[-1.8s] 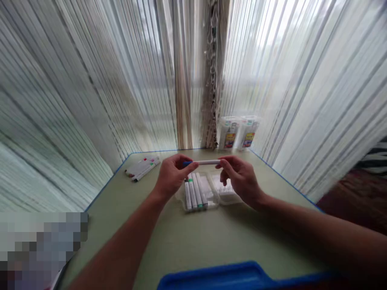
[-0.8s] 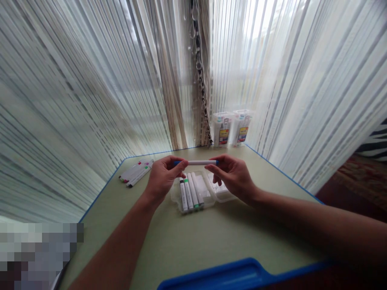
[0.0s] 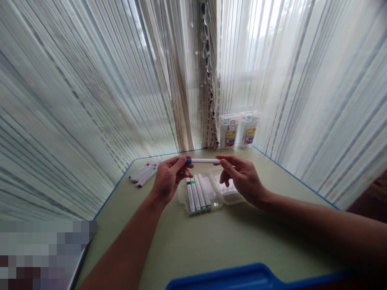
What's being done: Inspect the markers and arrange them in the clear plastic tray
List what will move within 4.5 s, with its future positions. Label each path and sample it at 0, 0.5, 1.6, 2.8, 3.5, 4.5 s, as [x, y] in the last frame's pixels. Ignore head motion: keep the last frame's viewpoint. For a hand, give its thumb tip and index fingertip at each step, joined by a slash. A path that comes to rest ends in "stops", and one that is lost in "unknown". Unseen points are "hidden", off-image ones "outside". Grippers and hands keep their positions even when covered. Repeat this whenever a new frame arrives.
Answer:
left hand: [188, 158]/[191, 158] [199, 167]/[189, 169] [190, 163]/[191, 159] [197, 166]/[192, 166] [194, 164]/[191, 166] [191, 159]/[194, 163]

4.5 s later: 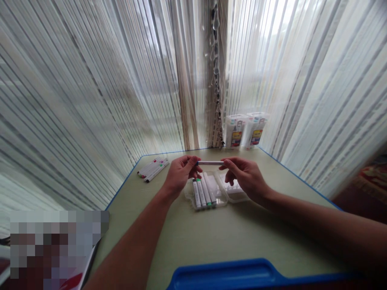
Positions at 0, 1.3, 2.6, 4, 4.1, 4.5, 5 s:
white marker with blue ends: [210, 163] [209, 160] [221, 185] [186, 161] [187, 161] [187, 161] [207, 176]
left hand: [199, 157]/[201, 161] [194, 156]/[194, 153] [223, 198]/[229, 184] [184, 154]/[187, 153] [184, 154]/[187, 153] [185, 153]/[188, 153] [201, 156]/[196, 156]
right hand: [225, 161]/[221, 164] [222, 165]/[220, 162] [217, 181]/[215, 177] [223, 178]/[215, 174] [223, 178]/[215, 174] [223, 177]/[215, 175] [215, 195]/[207, 174]

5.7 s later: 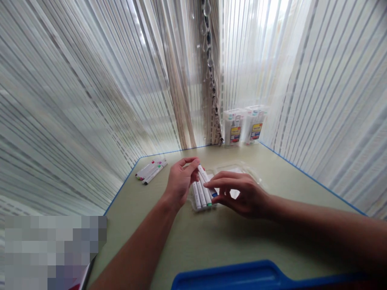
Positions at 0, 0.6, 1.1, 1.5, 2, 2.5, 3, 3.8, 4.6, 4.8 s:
white marker with blue ends: [207, 180] [209, 175] [211, 181] [212, 186] [214, 186] [214, 188] [214, 186] [213, 188] stops
left hand: [202, 160]/[199, 160] [198, 159]/[201, 156] [192, 166]/[197, 158] [190, 167]/[196, 162] [202, 170]/[208, 168] [205, 173]/[208, 170] [205, 173]/[208, 170] [204, 172]/[209, 172] stops
right hand: [215, 204]/[204, 189] [216, 199]/[206, 186] [214, 197]/[210, 188] [214, 194]/[211, 189] [216, 203]/[211, 198] [217, 189]/[213, 192] [216, 192]/[215, 196] [215, 186]/[213, 188] [216, 188]/[215, 192] [216, 187]/[215, 192]

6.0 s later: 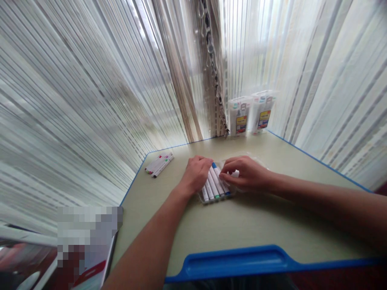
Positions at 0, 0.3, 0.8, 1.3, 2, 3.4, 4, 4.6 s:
white marker with black tip: [163, 167] [163, 167] [163, 167] hidden hidden [209, 158] [206, 154] [207, 156]
left hand: [209, 160]/[214, 164] [208, 159]/[213, 164] [183, 158]/[183, 157] [171, 165]/[170, 164] [170, 166]/[168, 162] [210, 158]/[205, 155] [211, 160]/[208, 154] [199, 146]/[204, 151]
right hand: [221, 176]/[221, 182] [222, 176]/[220, 180] [221, 171]/[219, 175] [221, 168]/[220, 172] [223, 168]/[221, 172] [218, 178]/[221, 179] [224, 165]/[223, 178] [222, 165]/[225, 179]

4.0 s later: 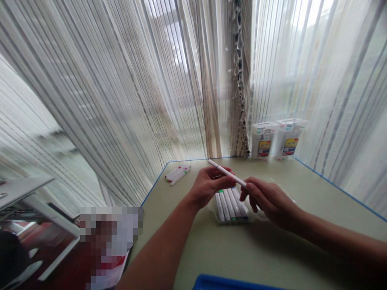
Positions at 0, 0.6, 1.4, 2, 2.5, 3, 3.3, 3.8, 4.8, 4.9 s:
white marker with black tip: [227, 173] [228, 175] [231, 181] [234, 180] [238, 181] [233, 175] [232, 174] [231, 171] stops
left hand: [235, 181]/[231, 173] [224, 165]/[227, 170] [242, 182]/[230, 183] [231, 172]/[234, 179] [235, 175]/[236, 181] [224, 168]/[224, 173] [217, 165]/[221, 171] [212, 167]/[215, 168] [215, 169]/[215, 166] [215, 169]/[215, 166]
right hand: [247, 188]/[244, 201] [245, 188]/[247, 203] [246, 182]/[249, 191] [248, 179]/[248, 189] [243, 183]/[246, 186] [253, 175]/[246, 176] [255, 174]/[249, 175] stops

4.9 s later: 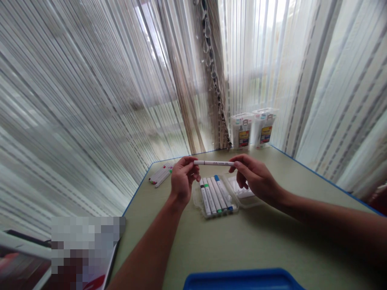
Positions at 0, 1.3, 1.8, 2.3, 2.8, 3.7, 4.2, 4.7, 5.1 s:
left hand: [196, 164]/[196, 161] [211, 166]/[205, 163] [211, 168]/[206, 162] [212, 167]/[206, 162] [211, 166]/[206, 162] [210, 165]/[205, 162] [209, 164]/[203, 161] stops

